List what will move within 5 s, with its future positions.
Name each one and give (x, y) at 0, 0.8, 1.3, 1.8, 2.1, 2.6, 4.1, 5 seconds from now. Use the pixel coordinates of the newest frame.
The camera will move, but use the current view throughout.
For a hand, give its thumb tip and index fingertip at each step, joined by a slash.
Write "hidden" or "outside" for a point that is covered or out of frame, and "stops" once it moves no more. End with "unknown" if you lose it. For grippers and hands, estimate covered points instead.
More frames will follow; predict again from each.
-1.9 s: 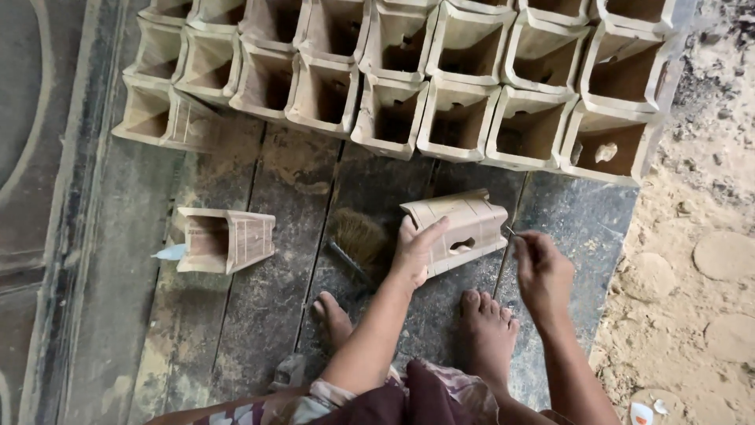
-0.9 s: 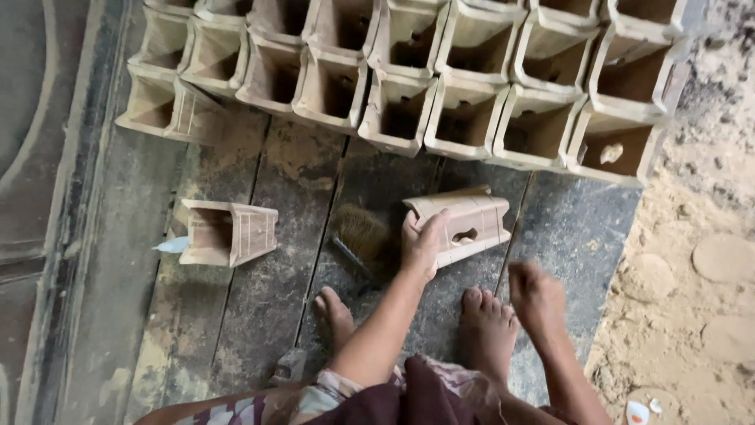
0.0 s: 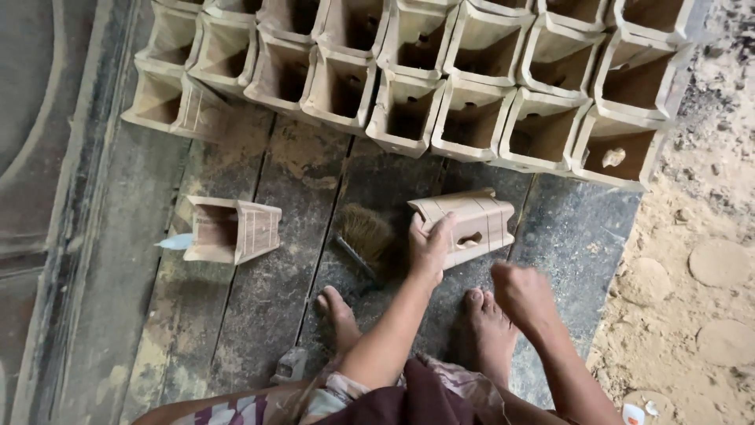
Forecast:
thin metal carving tool: hidden (456, 227) (460, 262) (451, 236) (439, 233) (447, 267) (490, 220) (490, 218)
left hand: (453, 216)/(436, 214) (443, 209)/(434, 212) (441, 210)/(434, 215) (445, 203)/(437, 207) (445, 202)/(436, 205) (447, 207)/(440, 213) (452, 219)/(438, 230) (452, 214)/(438, 221)
right hand: (497, 277)/(498, 287) (457, 238)/(451, 236) (467, 278)/(468, 281) (457, 247)/(448, 243) (447, 243)/(440, 243) (457, 283)/(456, 285) (499, 230)/(493, 226) (501, 228)/(491, 223)

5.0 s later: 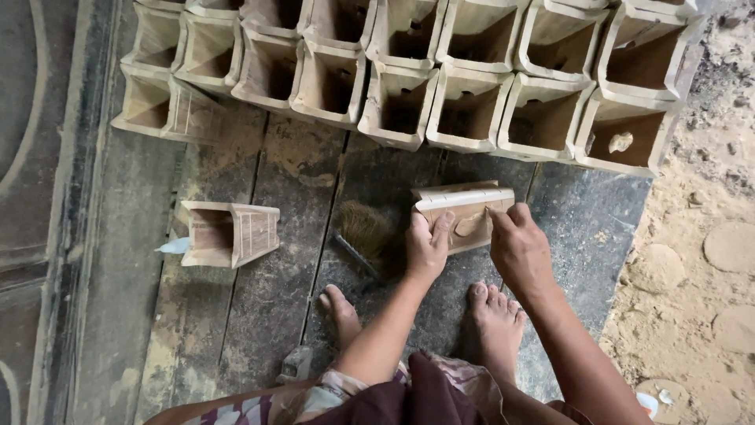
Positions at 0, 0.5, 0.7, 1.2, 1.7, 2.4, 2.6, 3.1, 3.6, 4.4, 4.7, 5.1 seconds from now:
thin metal carving tool: (488, 211) (476, 215) (470, 217) (453, 219) (462, 238) (484, 224) (491, 220) (507, 209) (508, 233) (512, 224) (492, 213) (491, 206)
left hand: (449, 209)/(436, 216) (426, 202)/(438, 207) (422, 210)/(440, 216) (424, 208)/(443, 212) (408, 216)/(432, 216) (411, 210)/(443, 214) (430, 208)/(442, 222) (467, 224)/(444, 230) (467, 220)/(444, 232) (441, 221)/(430, 227) (453, 225)/(441, 227) (461, 225)/(432, 213)
right hand: (500, 221)/(490, 216) (516, 256)/(510, 255) (479, 222)/(476, 220) (462, 232)/(458, 227) (473, 248)/(465, 246) (457, 271)/(447, 266) (478, 290)/(476, 276) (515, 214)/(509, 215) (522, 247)/(511, 248) (522, 234)/(518, 230) (503, 223)/(497, 219) (500, 212)/(494, 210)

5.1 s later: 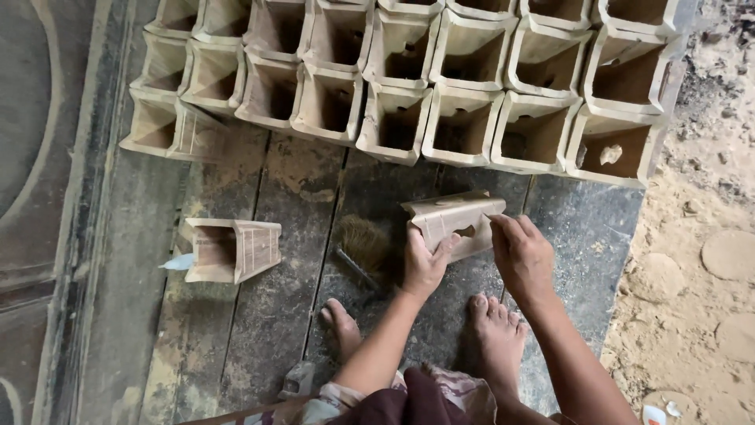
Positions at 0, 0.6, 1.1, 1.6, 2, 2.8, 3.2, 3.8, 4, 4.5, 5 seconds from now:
thin metal carving tool: (487, 216) (488, 242) (506, 220) (499, 225) (482, 227) (446, 230) (455, 264) (431, 230) (427, 230) (445, 268) (444, 218)
left hand: (459, 235)/(430, 224) (457, 234)/(432, 227) (458, 234)/(433, 230) (459, 234)/(433, 227) (438, 225)/(440, 222) (427, 231)/(447, 225) (425, 231)/(447, 223) (420, 215)/(444, 215) (419, 212)/(453, 221) (410, 215)/(426, 212) (413, 214)/(427, 210)
right hand: (495, 222)/(489, 220) (498, 253)/(490, 251) (511, 226)/(504, 227) (509, 235)/(498, 239) (508, 272)/(502, 276) (456, 242)/(450, 246) (467, 281)/(465, 284) (438, 239)/(431, 237) (436, 239)/(429, 241) (457, 279)/(458, 285) (452, 225)/(445, 226)

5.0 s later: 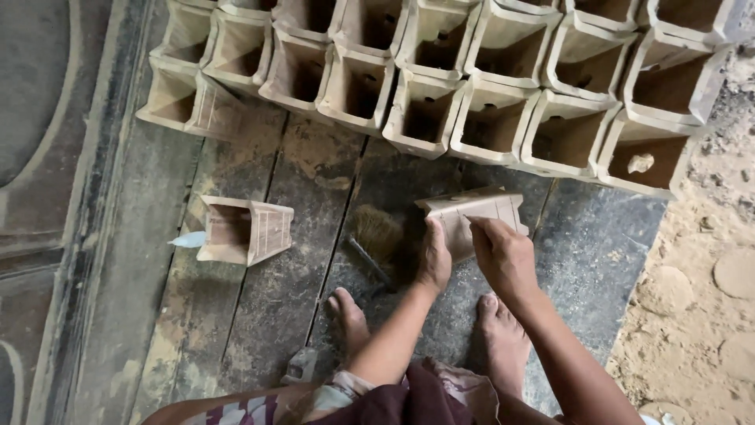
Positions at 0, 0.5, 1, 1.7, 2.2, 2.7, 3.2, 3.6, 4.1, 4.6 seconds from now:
tapered hollow wooden piece: (472, 220) (476, 220) (468, 216) (468, 221) (472, 230) (462, 222) (465, 231) (474, 251) (461, 256) (462, 255)
thin metal carving tool: (467, 217) (469, 245) (480, 234) (496, 218) (498, 228) (499, 237) (490, 213) (492, 229) (494, 247) (482, 240)
left hand: (438, 211)/(449, 208) (441, 207)/(454, 203) (471, 235)/(456, 229) (457, 223)/(448, 231) (445, 209)/(451, 221) (452, 223)/(456, 220) (460, 234)/(459, 233) (454, 224)/(462, 236) (447, 227)/(449, 234) (444, 227)/(444, 237)
right hand: (475, 225)/(468, 226) (479, 256)/(476, 263) (546, 265)/(540, 264) (503, 226)/(497, 222) (529, 285)/(526, 275) (508, 246)/(506, 240) (500, 223)/(494, 219) (532, 260)/(527, 260) (499, 255)/(496, 251) (493, 251)/(488, 253)

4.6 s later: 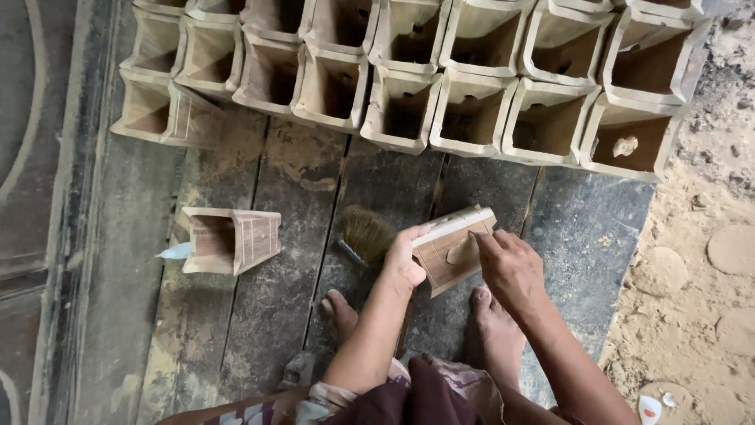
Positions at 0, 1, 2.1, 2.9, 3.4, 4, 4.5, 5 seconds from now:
tapered hollow wooden piece: (454, 249) (200, 332) (212, 339) stops
tapered hollow wooden piece: (628, 138) (628, 138) (618, 198) (465, 223) (472, 215) (468, 218) (473, 218) (475, 213)
thin metal carving tool: (473, 234) (550, 253) hidden (502, 212) (505, 235) (516, 206) (515, 230) (464, 221)
left hand: (435, 223)/(436, 232) (217, 357)/(211, 330) (607, 229)/(629, 233) (443, 204)/(451, 208) (446, 197)/(445, 202) (447, 201)/(445, 200) (449, 199)/(450, 200) (453, 199)/(454, 201)
right hand: (486, 244)/(480, 246) (559, 266)/(556, 258) (617, 277)/(619, 270) (507, 222)/(504, 216) (511, 248)/(505, 250) (521, 217)/(515, 212) (522, 240)/(515, 241) (472, 232)/(464, 228)

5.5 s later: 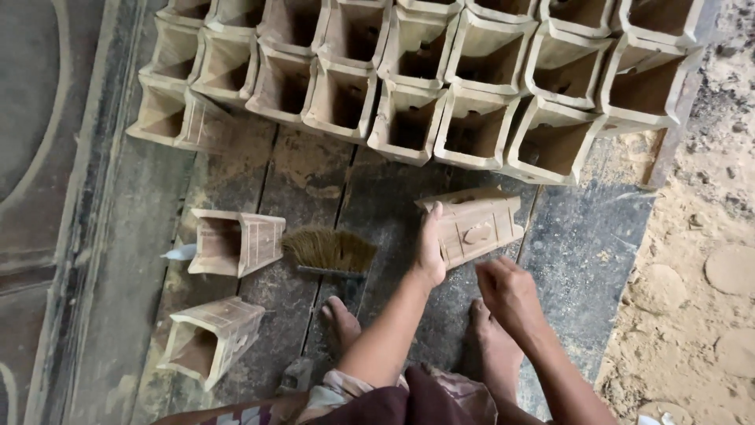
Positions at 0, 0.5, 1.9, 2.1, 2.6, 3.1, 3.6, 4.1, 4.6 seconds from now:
tapered hollow wooden piece: (473, 227) (472, 220) (472, 227) (475, 234) (477, 233) (483, 232) (479, 233) (485, 236) (476, 216)
thin metal carving tool: (455, 233) (445, 235) (511, 246) (495, 232) (499, 228) (517, 237) (499, 227) (521, 252) (516, 214)
left hand: (454, 195)/(459, 197) (445, 201)/(468, 202) (446, 205)/(449, 207) (452, 207)/(458, 216) (452, 206)/(457, 218) (459, 203)/(461, 217) (456, 205)/(460, 216) (459, 211)/(463, 214) (476, 236)/(452, 213)
right hand: (478, 272)/(479, 279) (455, 246)/(447, 243) (515, 254)/(516, 253) (503, 232)/(498, 233) (516, 226)/(500, 235) (534, 234)/(521, 244) (519, 229)/(506, 237) (531, 255)/(522, 259) (522, 227)/(520, 219)

